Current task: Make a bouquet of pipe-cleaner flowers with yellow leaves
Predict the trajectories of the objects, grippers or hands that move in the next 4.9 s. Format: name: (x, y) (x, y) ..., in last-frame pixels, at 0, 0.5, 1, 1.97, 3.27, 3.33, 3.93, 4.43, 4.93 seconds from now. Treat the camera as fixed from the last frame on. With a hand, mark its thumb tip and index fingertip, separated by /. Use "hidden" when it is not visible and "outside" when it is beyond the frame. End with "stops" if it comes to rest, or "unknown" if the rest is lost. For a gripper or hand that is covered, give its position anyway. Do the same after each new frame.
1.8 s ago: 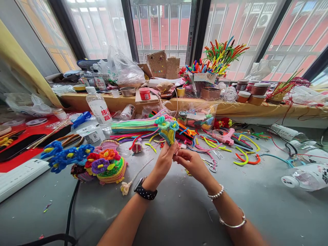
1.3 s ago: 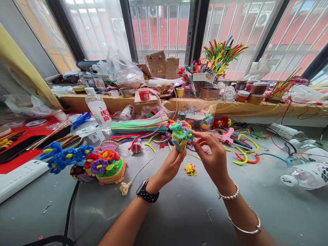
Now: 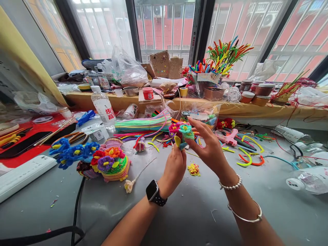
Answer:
left hand: (183, 149)/(183, 142) (183, 148)/(182, 142) (184, 151)/(185, 146) (187, 146)/(187, 148) (190, 151)/(188, 160) (190, 151)/(188, 159) (193, 149)/(189, 157) (188, 148)/(189, 145) (188, 148)/(187, 139)
right hand: (188, 139)/(187, 120) (188, 138)/(181, 127) (190, 140)/(182, 127) (192, 137)/(191, 118) (194, 138)/(194, 135) (194, 138)/(195, 135) (197, 140)/(197, 138) (194, 142)/(193, 138) (194, 144)/(192, 139)

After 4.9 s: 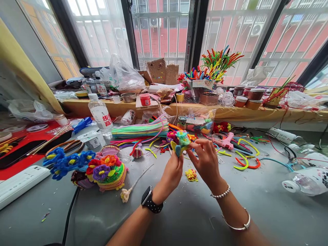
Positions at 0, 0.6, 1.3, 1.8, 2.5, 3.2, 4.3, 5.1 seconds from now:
right hand: (190, 149)/(188, 145) (189, 150)/(183, 147) (186, 150)/(184, 146) (188, 151)/(186, 148) (194, 148)/(189, 142) (190, 150)/(187, 151) (192, 148)/(191, 139) (191, 147)/(194, 142)

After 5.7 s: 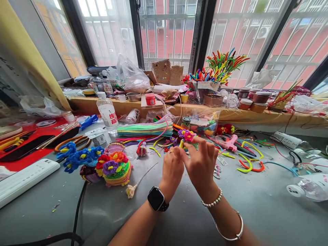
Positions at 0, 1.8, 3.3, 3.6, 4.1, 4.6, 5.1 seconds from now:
multicolored pipe-cleaner flower bouquet: (185, 139) hidden (182, 141) (184, 141) (185, 142) (185, 143) (194, 153)
right hand: (184, 147)/(186, 145) (197, 152)/(199, 147) (183, 158)/(181, 163) (185, 158)/(182, 161) (186, 157)/(183, 162) (195, 155)/(194, 159) (194, 165)/(194, 174)

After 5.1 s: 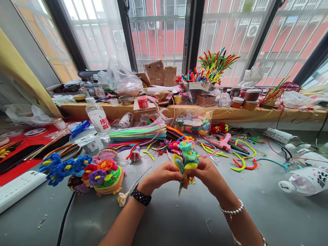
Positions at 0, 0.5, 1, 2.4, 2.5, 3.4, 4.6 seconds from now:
multicolored pipe-cleaner flower bouquet: (184, 157) (186, 160) hidden (170, 142) (171, 143) (181, 148) (186, 150)
thin yellow pipe-cleaner stem: (187, 164) (187, 164) (187, 164) (196, 157) (195, 157) (188, 158) hidden
left hand: (186, 178)/(188, 186) (179, 161)/(184, 165) unknown
right hand: (184, 170)/(184, 178) (187, 166)/(182, 157) (198, 151)/(193, 148) (197, 155)/(197, 149) (196, 155)/(195, 150) (195, 160)/(187, 157) (187, 159)/(190, 166)

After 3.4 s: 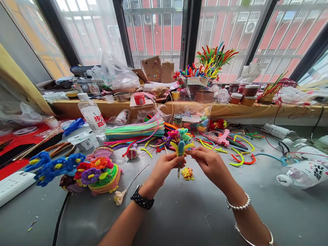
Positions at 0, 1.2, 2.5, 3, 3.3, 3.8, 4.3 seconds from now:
multicolored pipe-cleaner flower bouquet: (180, 144) (184, 146) (186, 151) (194, 167) (197, 172) (195, 163) (182, 144)
left hand: (186, 158)/(186, 162) (188, 160)/(189, 165) (183, 166)/(186, 178) (182, 181)/(183, 194) (182, 186)/(185, 198) (186, 179)/(186, 191) (181, 156)/(182, 163)
right hand: (194, 156)/(186, 153) (186, 155)/(189, 162) (188, 162)/(188, 162) (185, 173)/(185, 174) (187, 176)/(186, 178) (186, 171)/(187, 167) (193, 149)/(194, 145)

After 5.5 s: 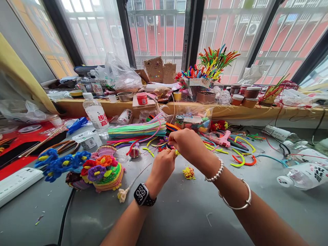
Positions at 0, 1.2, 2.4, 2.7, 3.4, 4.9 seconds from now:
multicolored pipe-cleaner flower bouquet: (176, 150) (176, 137) (191, 154) (201, 170) (196, 168) (184, 140)
left hand: (174, 154)/(175, 158) (178, 149)/(180, 155) (186, 169)/(186, 179) (192, 184)/(191, 191) (187, 174)/(183, 183) (187, 155)/(186, 162)
right hand: (172, 141)/(170, 143) (192, 156)/(191, 154) (191, 167)/(193, 174) (191, 165)/(194, 171) (185, 162)/(183, 163) (186, 150)/(186, 153)

